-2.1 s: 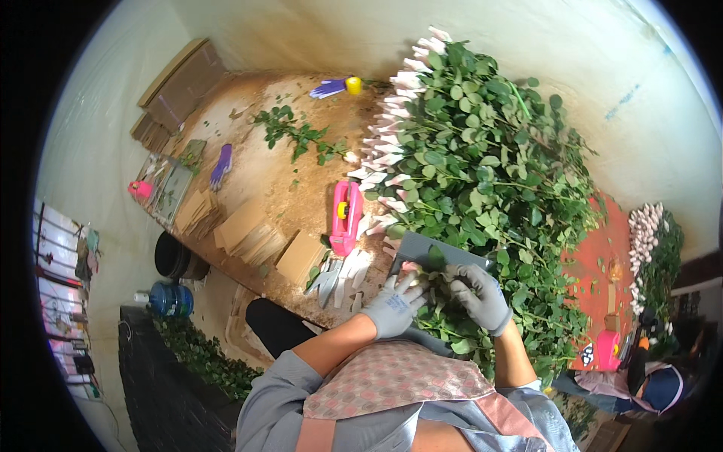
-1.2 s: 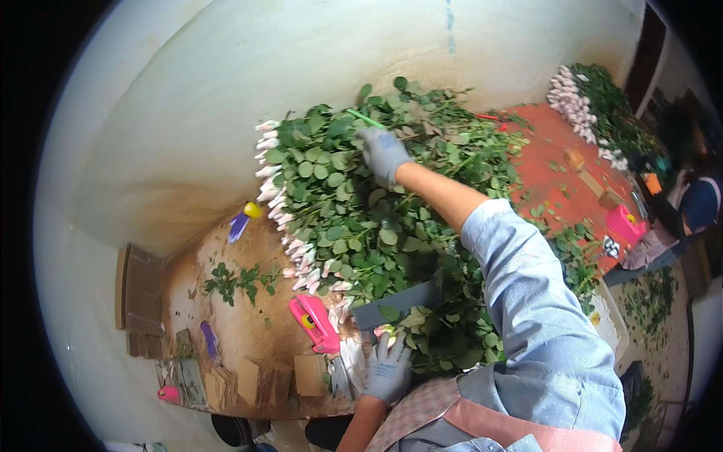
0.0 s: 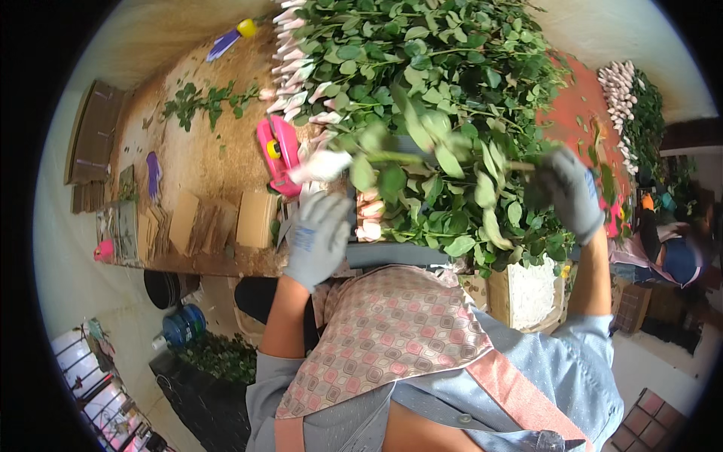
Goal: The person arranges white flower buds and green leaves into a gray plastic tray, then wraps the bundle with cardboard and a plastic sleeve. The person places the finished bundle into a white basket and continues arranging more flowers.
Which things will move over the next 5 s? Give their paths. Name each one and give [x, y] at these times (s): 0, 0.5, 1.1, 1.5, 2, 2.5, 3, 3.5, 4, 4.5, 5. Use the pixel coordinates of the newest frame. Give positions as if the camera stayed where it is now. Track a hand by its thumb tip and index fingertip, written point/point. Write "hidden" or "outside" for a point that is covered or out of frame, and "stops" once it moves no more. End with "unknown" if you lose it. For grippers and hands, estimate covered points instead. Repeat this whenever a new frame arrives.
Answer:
long-stemmed pink rose: [463, 162] [468, 222] [473, 217] [472, 214] [474, 212] [468, 205] [461, 207] [459, 209] [464, 211] [469, 211] [463, 204]
white mesh bud sleeve: [320, 167] [375, 230] [372, 227] [364, 228] [310, 237] hidden hidden hidden hidden hidden hidden
left hand: [341, 225]/[345, 203] [336, 236]/[334, 216] [362, 231]/[359, 221] [331, 234]/[327, 234] [363, 247]/[354, 224] [378, 234]/[368, 232] [377, 235]/[371, 233] [380, 261]/[380, 241] [381, 260]/[387, 237] [375, 253]/[385, 231] [380, 250]/[389, 231]
right hand: [544, 172]/[540, 160] [522, 220]/[519, 214] [402, 225]/[397, 204] [409, 222]/[404, 211] [408, 219]/[401, 207] [401, 221]/[390, 208] [396, 225]/[379, 213] [397, 223]/[386, 214] [397, 225]/[387, 215] [392, 207]/[388, 197] [388, 203]/[394, 194]

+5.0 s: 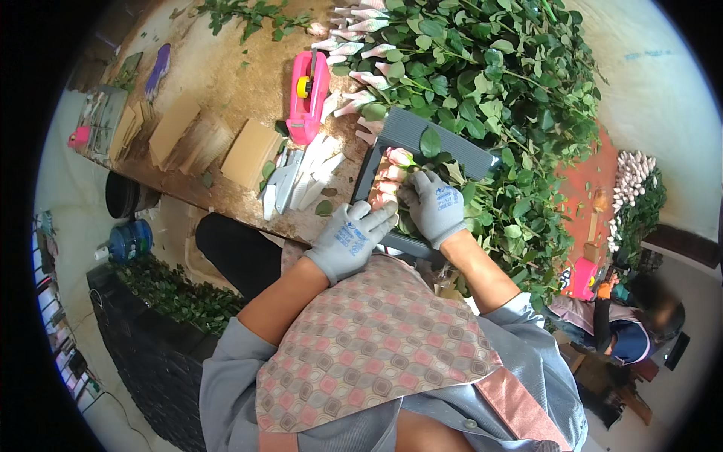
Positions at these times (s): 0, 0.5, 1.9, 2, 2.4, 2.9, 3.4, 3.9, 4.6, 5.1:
brown cardboard piece: [174, 128] [174, 128] [178, 111] [175, 112] [139, 110] [417, 196] [402, 189] [396, 186] [398, 183] [396, 189]
gray corrugated bouquet wrapper: [425, 181] [425, 181] [425, 181] [425, 181] [425, 181] [425, 181] [425, 181] [425, 181] [433, 205] [431, 226]
left hand: [377, 236]/[393, 220] [285, 170]/[277, 145] [181, 146]/[159, 109] [178, 145]/[156, 106] [162, 135]/[126, 101] [349, 212]/[348, 173] [380, 210]/[401, 174] [378, 216]/[392, 180] [376, 213]/[397, 180] [377, 211]/[399, 178]
right hand: [403, 191]/[412, 185] [400, 199]/[409, 188] [444, 192]/[452, 174] [442, 193]/[450, 175] [400, 204]/[408, 182] [420, 200]/[415, 202] [406, 193]/[421, 206] [397, 209]/[411, 168] [397, 239]/[402, 213] [405, 270]/[402, 249]

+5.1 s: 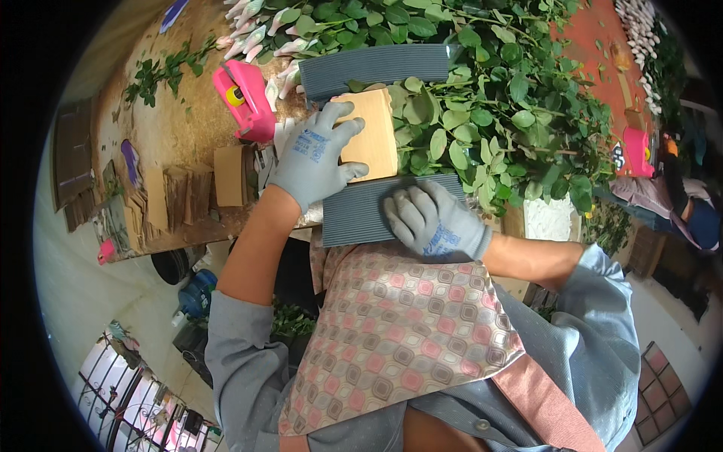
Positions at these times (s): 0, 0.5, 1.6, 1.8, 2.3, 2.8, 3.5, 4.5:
bunch of white mesh sleeves: [282, 136] [282, 136] [282, 136] [282, 136] [282, 136] [282, 136] [283, 134] [226, 271]
brown cardboard piece: [366, 134] [365, 102] hidden hidden hidden hidden hidden hidden
gray corrugated bouquet wrapper: [387, 164] [377, 123] [357, 131] [353, 133] [350, 133] [368, 128] [373, 132] [373, 134]
left hand: [357, 167]/[358, 123] [308, 140]/[316, 120] [375, 188]/[389, 159] [383, 193]/[393, 164] [385, 195]/[391, 173] [304, 191]/[288, 183] [303, 149]/[297, 142] [241, 271]/[232, 271]
right hand: [409, 215]/[392, 196] [392, 115]/[395, 110] [394, 111]/[402, 106] [404, 125]/[408, 119] [410, 141]/[417, 134] [362, 145]/[387, 141] [357, 143]/[375, 138] [360, 140]/[380, 134]

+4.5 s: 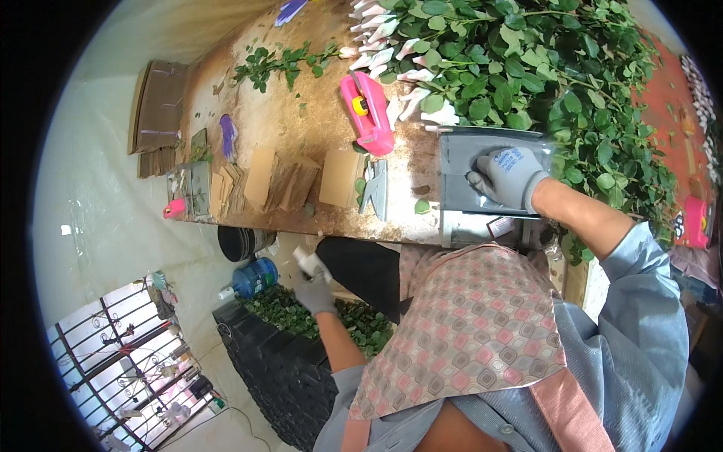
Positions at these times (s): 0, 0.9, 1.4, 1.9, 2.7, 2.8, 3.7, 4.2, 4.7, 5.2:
metal plier stapler: [375, 188] [376, 189] [369, 193] [413, 184] [406, 172] [406, 165] [432, 144] [429, 222] [437, 216] [409, 182]
left hand: [320, 268]/[311, 266] [389, 205]/[362, 188] [378, 224]/[380, 194] [393, 206]/[410, 188] [387, 169]/[394, 158] [390, 163]/[394, 154] [419, 143]/[417, 139] [421, 218]/[419, 209] [424, 212]/[424, 209] [434, 204]/[431, 189]
right hand: [472, 175]/[487, 174] [471, 176]/[483, 174] [465, 171]/[483, 179] [463, 172]/[480, 181] [475, 172]/[488, 175] [478, 173]/[489, 176] [488, 178]/[493, 178] [488, 174]/[496, 177] [475, 170]/[488, 176] [478, 171]/[484, 144]

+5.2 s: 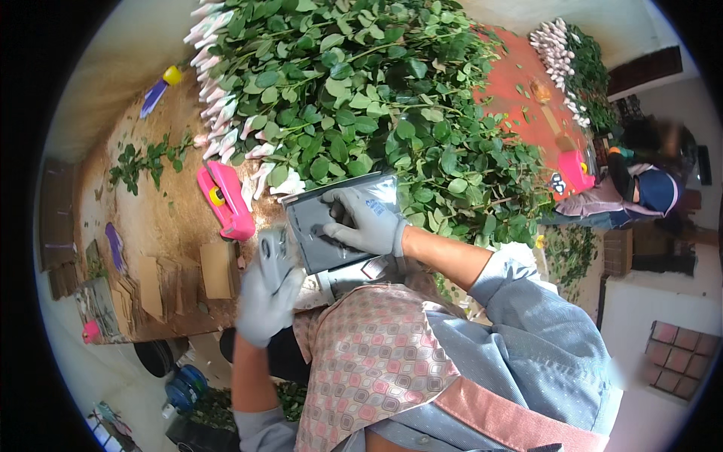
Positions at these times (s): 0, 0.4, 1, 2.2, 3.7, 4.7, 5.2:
gray corrugated bouquet wrapper: [342, 220] [345, 218] [350, 218] [355, 215] [342, 218] [347, 197] [376, 185]
metal plier stapler: [272, 258] [323, 221] [427, 207] [452, 189] [259, 297] stops
left hand: [298, 272]/[293, 258] [352, 245]/[341, 219] [343, 263]/[355, 224] [351, 262]/[355, 225] [339, 334]/[332, 326] [293, 295]/[290, 290] [223, 297]/[218, 293]
right hand: [330, 227]/[331, 199] [346, 265]/[340, 198] [441, 225]/[436, 211] [459, 212]/[452, 193] [345, 246]/[334, 217] [371, 227]/[340, 205] [254, 213]/[246, 203]

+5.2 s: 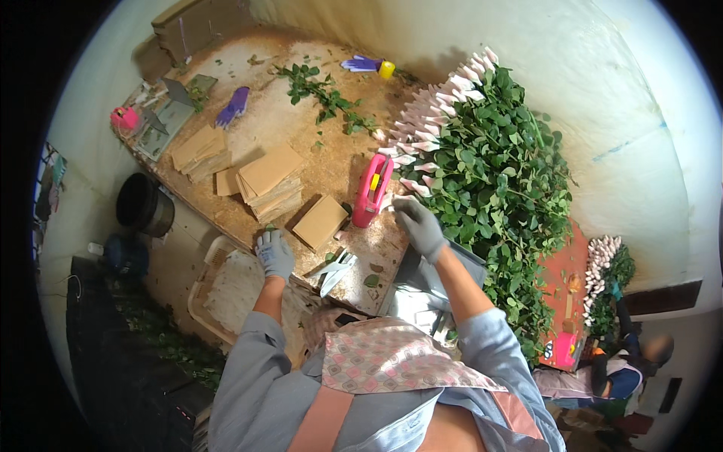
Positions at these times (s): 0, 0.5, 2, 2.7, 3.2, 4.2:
gray corrugated bouquet wrapper: [454, 271] [454, 271] [444, 273] [445, 267] [445, 267] [438, 266]
strip of clear tape: hidden hidden hidden [367, 210] [347, 258] [479, 266]
left hand: [283, 241]/[282, 235] [286, 247]/[285, 237] [278, 239]/[277, 232] [342, 229]/[343, 221] [350, 204]/[347, 217] [468, 229]/[462, 232]
right hand: [399, 217]/[395, 206] [376, 193]/[378, 202] [460, 288]/[460, 286] [366, 203]/[370, 213] [342, 294]/[339, 300] [532, 285]/[516, 296]

